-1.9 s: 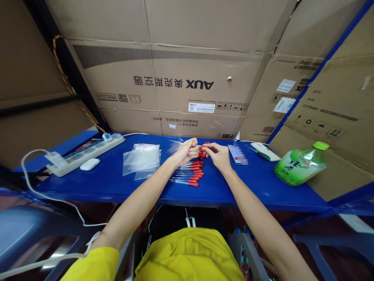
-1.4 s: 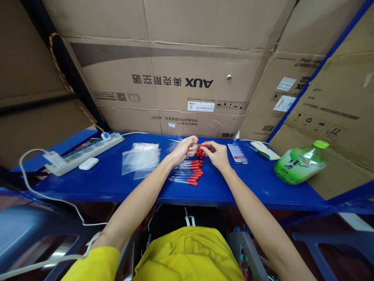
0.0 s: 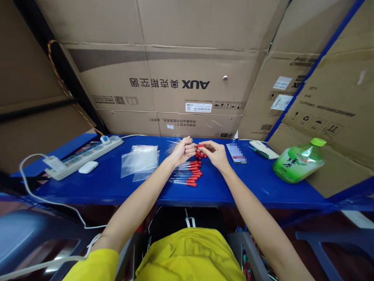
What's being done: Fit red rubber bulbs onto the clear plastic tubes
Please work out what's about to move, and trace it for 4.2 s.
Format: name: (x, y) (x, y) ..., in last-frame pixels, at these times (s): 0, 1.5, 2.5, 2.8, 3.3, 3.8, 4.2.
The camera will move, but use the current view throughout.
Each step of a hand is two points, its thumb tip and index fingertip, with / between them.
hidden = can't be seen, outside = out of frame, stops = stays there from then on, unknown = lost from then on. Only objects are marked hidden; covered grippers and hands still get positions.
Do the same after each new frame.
red rubber bulb: (200, 146) (200, 146) (206, 142) (207, 142) (197, 145) stops
left hand: (192, 136)/(186, 144) (189, 131)/(186, 146) (178, 129)/(193, 141) (179, 132)/(191, 141) (175, 131)/(183, 141) stops

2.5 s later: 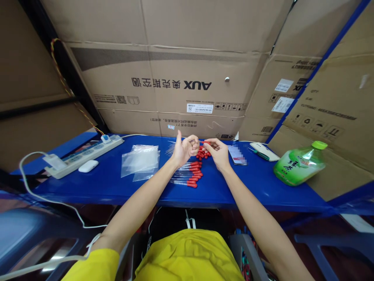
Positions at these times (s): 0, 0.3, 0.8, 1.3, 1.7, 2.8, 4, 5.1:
clear plastic tube: (191, 140) (191, 139) (186, 143) (187, 143) (187, 143) (189, 142) (182, 164) hidden
red rubber bulb: (207, 143) (208, 143) (199, 146) (199, 147) (199, 147) (204, 145) (194, 164) hidden
left hand: (179, 129)/(194, 142) (180, 132)/(193, 142) (177, 131)/(184, 141) (178, 132)/(184, 143) (178, 133)/(185, 144) (183, 132)/(191, 140) (187, 161)/(188, 159) (190, 149)/(190, 150)
right hand: (204, 144)/(205, 142) (204, 144)/(205, 143) (200, 148)/(199, 145) (200, 148)/(201, 148) (200, 148)/(202, 148) (202, 147)/(202, 144) (194, 166)/(192, 164) (192, 155)/(189, 147)

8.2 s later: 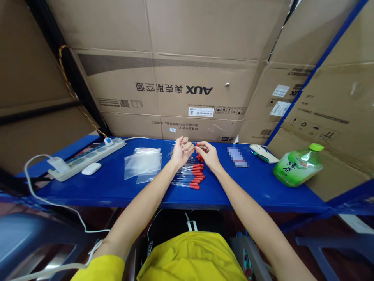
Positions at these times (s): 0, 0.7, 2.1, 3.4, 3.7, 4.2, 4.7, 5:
left hand: (185, 136)/(183, 145) (188, 137)/(184, 147) (192, 138)/(193, 139) (194, 143)/(191, 144) (193, 142)/(191, 139) (194, 143)/(190, 146) (195, 141)/(192, 145) (181, 130)/(194, 140)

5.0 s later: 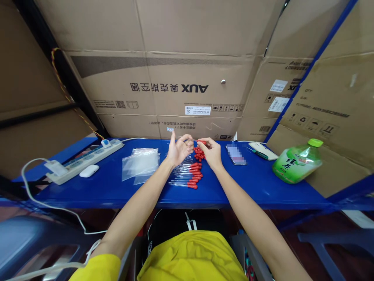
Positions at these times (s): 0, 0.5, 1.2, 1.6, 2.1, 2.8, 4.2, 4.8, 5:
clear plastic tube: hidden hidden hidden hidden hidden hidden (183, 149) (192, 142) (192, 142)
left hand: (177, 129)/(190, 139) (174, 132)/(183, 142) (178, 132)/(183, 142) (178, 133)/(184, 143) (179, 134)/(185, 143) (171, 131)/(182, 138) (190, 148)/(189, 150) (191, 138)/(193, 144) (190, 136)/(198, 142)
right hand: (198, 143)/(199, 142) (197, 143)/(196, 142) (198, 145)/(198, 144) (198, 145)/(198, 144) (198, 145)/(198, 145) (196, 147)/(196, 146) (192, 156)/(193, 152) (201, 142)/(203, 144) (201, 142)/(203, 144)

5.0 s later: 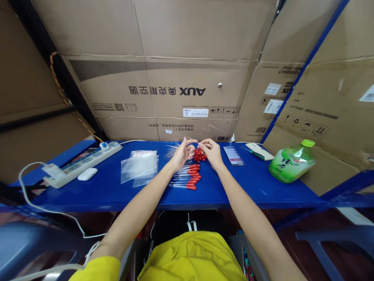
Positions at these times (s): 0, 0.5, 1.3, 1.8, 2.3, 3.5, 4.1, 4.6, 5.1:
clear plastic tube: (191, 144) (187, 145) (183, 145) (183, 143) (185, 144) (185, 145) (183, 146) (185, 145) (186, 145)
red rubber bulb: hidden hidden (210, 149) (199, 145) (196, 147) stops
left hand: (188, 137)/(197, 143) (185, 135)/(191, 144) (176, 133)/(186, 144) (174, 137)/(181, 143) (174, 136)/(180, 144) (183, 136)/(181, 144) (184, 138)/(181, 145) (186, 140)/(187, 141) (187, 138)/(188, 141)
right hand: (199, 144)/(201, 145) (205, 140)/(204, 141) (214, 153)/(208, 147) (198, 148)/(196, 145) (193, 149)/(193, 149) (192, 149)/(193, 152) (192, 150)/(192, 152) (194, 148)/(194, 149) (195, 148)/(194, 148)

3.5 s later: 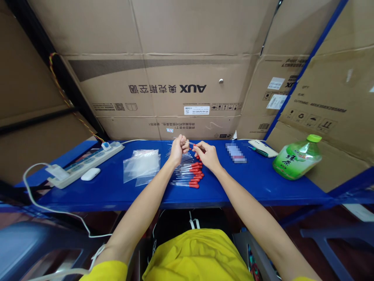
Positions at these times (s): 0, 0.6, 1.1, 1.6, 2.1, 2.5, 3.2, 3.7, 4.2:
red rubber bulb: (195, 147) (195, 148) (197, 146) (197, 146) (196, 146) (199, 146) (201, 143) stops
left hand: (184, 134)/(183, 143) (185, 136)/(183, 144) (188, 138)/(188, 139) stops
right hand: (194, 147)/(194, 151) (193, 148)/(194, 151) (196, 146)/(196, 147) (196, 146)/(196, 146) (195, 147)/(195, 148) (198, 143)/(198, 145) (198, 143)/(199, 143) stops

